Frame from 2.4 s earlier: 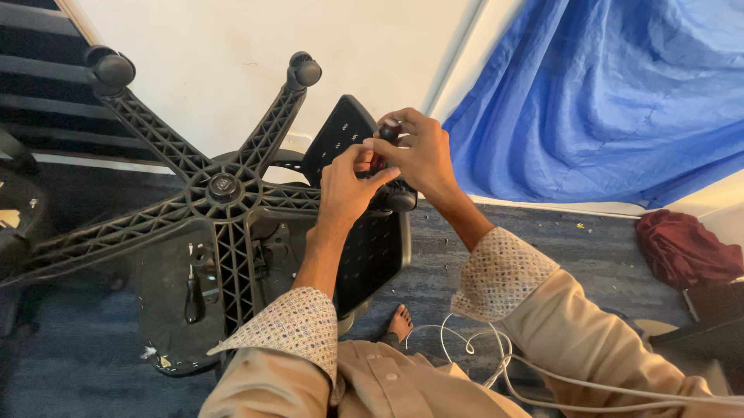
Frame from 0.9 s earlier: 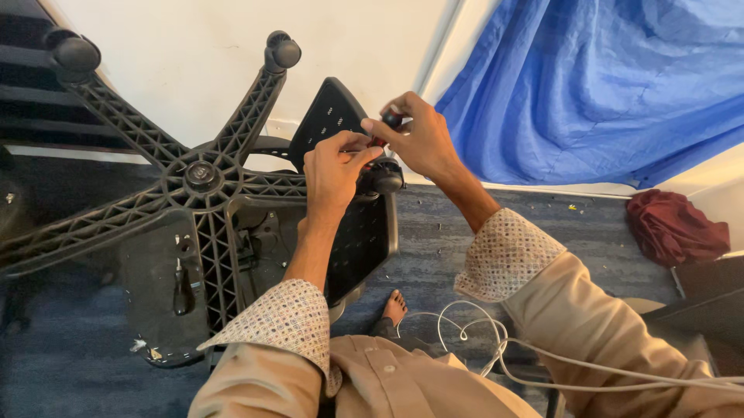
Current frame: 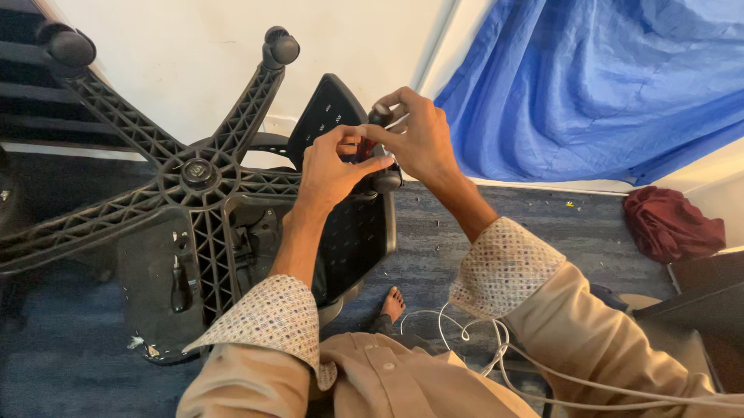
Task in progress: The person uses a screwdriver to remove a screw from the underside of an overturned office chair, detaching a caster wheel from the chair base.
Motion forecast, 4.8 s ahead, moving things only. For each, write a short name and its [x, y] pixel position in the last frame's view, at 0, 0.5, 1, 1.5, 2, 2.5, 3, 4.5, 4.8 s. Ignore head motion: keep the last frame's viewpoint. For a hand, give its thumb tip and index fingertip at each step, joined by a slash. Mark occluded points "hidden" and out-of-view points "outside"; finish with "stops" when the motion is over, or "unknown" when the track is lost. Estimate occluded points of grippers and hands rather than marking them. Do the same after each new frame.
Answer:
left hand: [387, 161]/[362, 135] [377, 146]/[368, 126] [373, 145]/[363, 136] [375, 150]/[368, 138] [377, 149]/[367, 137] [376, 155]/[364, 144] [384, 156]/[364, 144] [372, 151]/[365, 143] [382, 157]/[362, 142]
right hand: [363, 130]/[384, 111] [368, 128]/[377, 97] [369, 128]/[365, 100] [365, 128]/[366, 106] [358, 128]/[385, 122] [356, 126]/[391, 127] [359, 130]/[391, 125] [360, 131]/[359, 108] [357, 128]/[389, 123]

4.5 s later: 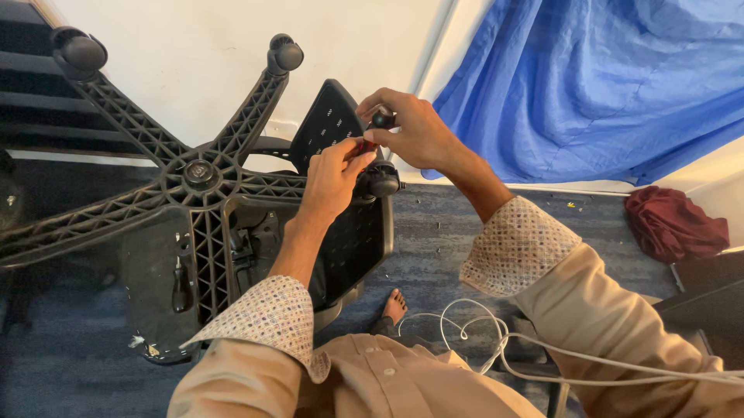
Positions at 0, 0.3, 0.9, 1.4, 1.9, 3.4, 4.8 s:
left hand: [374, 154]/[367, 146] [384, 159]/[364, 145] [380, 160]/[362, 146] [380, 166]/[358, 142] [384, 169]/[364, 136] [370, 152]/[363, 142] [374, 166]/[356, 143]
right hand: [361, 134]/[360, 111] [359, 132]/[390, 126] [361, 132]/[392, 121] [362, 134]/[389, 120] [370, 139]/[382, 119] [359, 137]/[384, 114] [360, 138]/[382, 123]

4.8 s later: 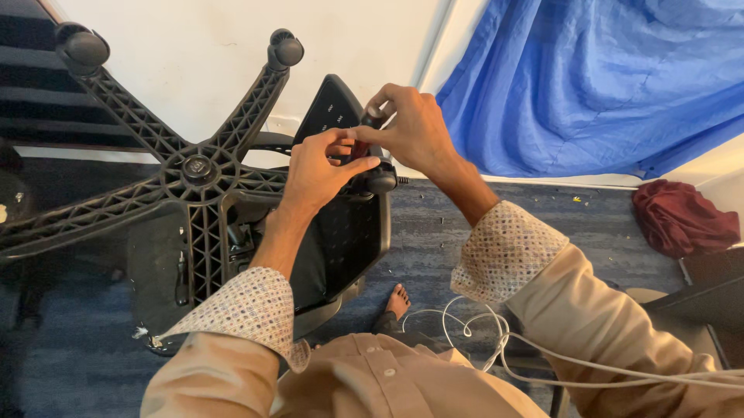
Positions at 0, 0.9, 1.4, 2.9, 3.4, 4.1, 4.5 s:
left hand: [373, 162]/[354, 139] [367, 152]/[361, 142] [372, 155]/[358, 143] [370, 159]/[356, 140] [365, 149]/[359, 133] [376, 157]/[357, 141] [366, 153]/[358, 144]
right hand: [358, 134]/[380, 119] [355, 132]/[367, 113] [352, 129]/[386, 124] [355, 134]/[358, 108] [357, 130]/[357, 100] [362, 130]/[373, 113] [357, 129]/[366, 101]

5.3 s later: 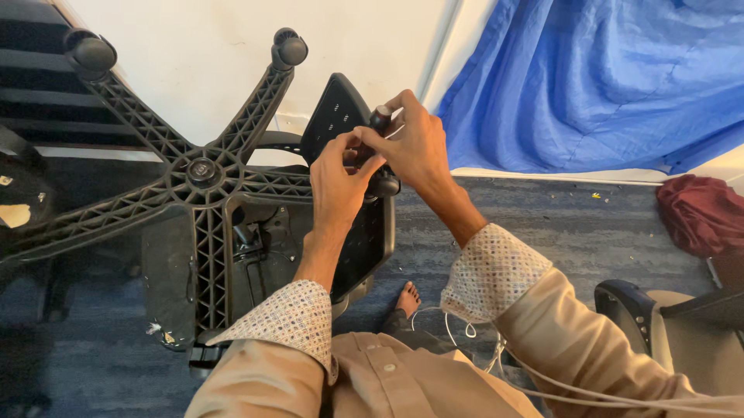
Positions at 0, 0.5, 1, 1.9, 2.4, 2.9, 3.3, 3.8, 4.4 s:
red and black screwdriver: [372, 135] [370, 138] [374, 131] [368, 165] [369, 168] [372, 165] [364, 161] stops
left hand: [381, 154]/[364, 135] [386, 156]/[369, 139] [368, 149]/[366, 144] [356, 161]/[367, 170] [356, 163]/[367, 166] [356, 163]/[368, 161] [349, 151]/[364, 169] stops
right hand: [362, 132]/[390, 117] [361, 131]/[380, 109] [367, 134]/[368, 107] [372, 176]/[364, 157] [361, 157]/[398, 177] [363, 152]/[397, 164] [364, 170]/[377, 155] [366, 172]/[364, 152] [364, 172]/[365, 147]

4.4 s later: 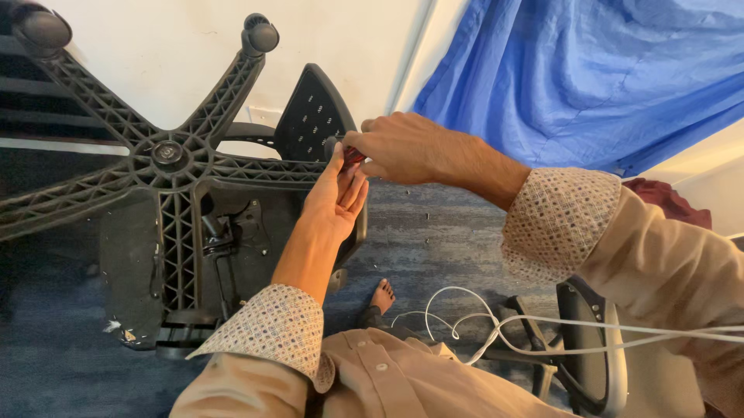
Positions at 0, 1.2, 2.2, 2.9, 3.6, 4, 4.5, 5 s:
red and black screwdriver: [355, 156] [363, 155] [366, 153] [366, 155] [367, 155] [371, 148] [366, 148] [372, 146]
left hand: [339, 148]/[350, 164] [347, 148]/[359, 165] [348, 149]/[361, 152] [350, 146]/[363, 162] [351, 149]/[362, 165] [353, 152]/[365, 150] [347, 147]/[362, 152] [357, 147]/[370, 156]
right hand: [353, 168]/[354, 144] [356, 172]/[361, 155] [357, 144]/[394, 167] [362, 138]/[389, 169] [358, 144]/[376, 148] [363, 144]/[396, 163] [368, 158]/[377, 149] [363, 160]/[369, 145]

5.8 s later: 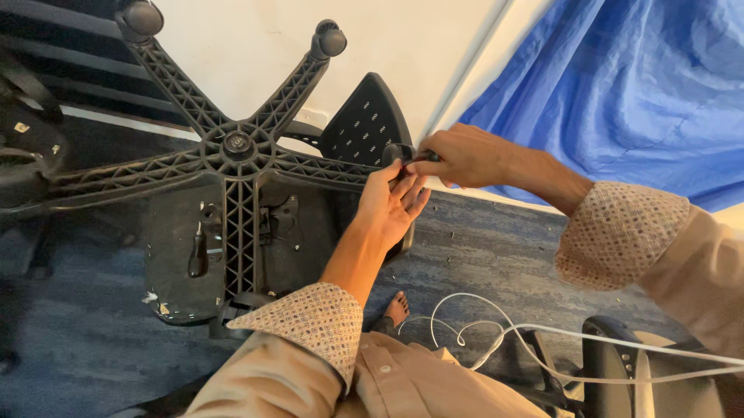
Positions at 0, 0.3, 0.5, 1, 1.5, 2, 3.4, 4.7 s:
red and black screwdriver: [418, 160] [415, 163] [412, 165] [415, 164] [411, 167] [409, 165] [406, 168] [406, 143]
left hand: [399, 157]/[410, 163] [403, 155]/[415, 170] [393, 153]/[409, 170] [401, 156]/[408, 175] [397, 158]/[404, 172] [391, 165]/[403, 166] [395, 155]/[404, 173] [387, 153]/[400, 148]
right hand: [412, 169]/[434, 177] [411, 151]/[436, 177] [412, 174]/[422, 161] [409, 159]/[441, 173] [405, 152]/[429, 184] [403, 165]/[435, 177] [404, 153]/[428, 182] [397, 148]/[427, 150]

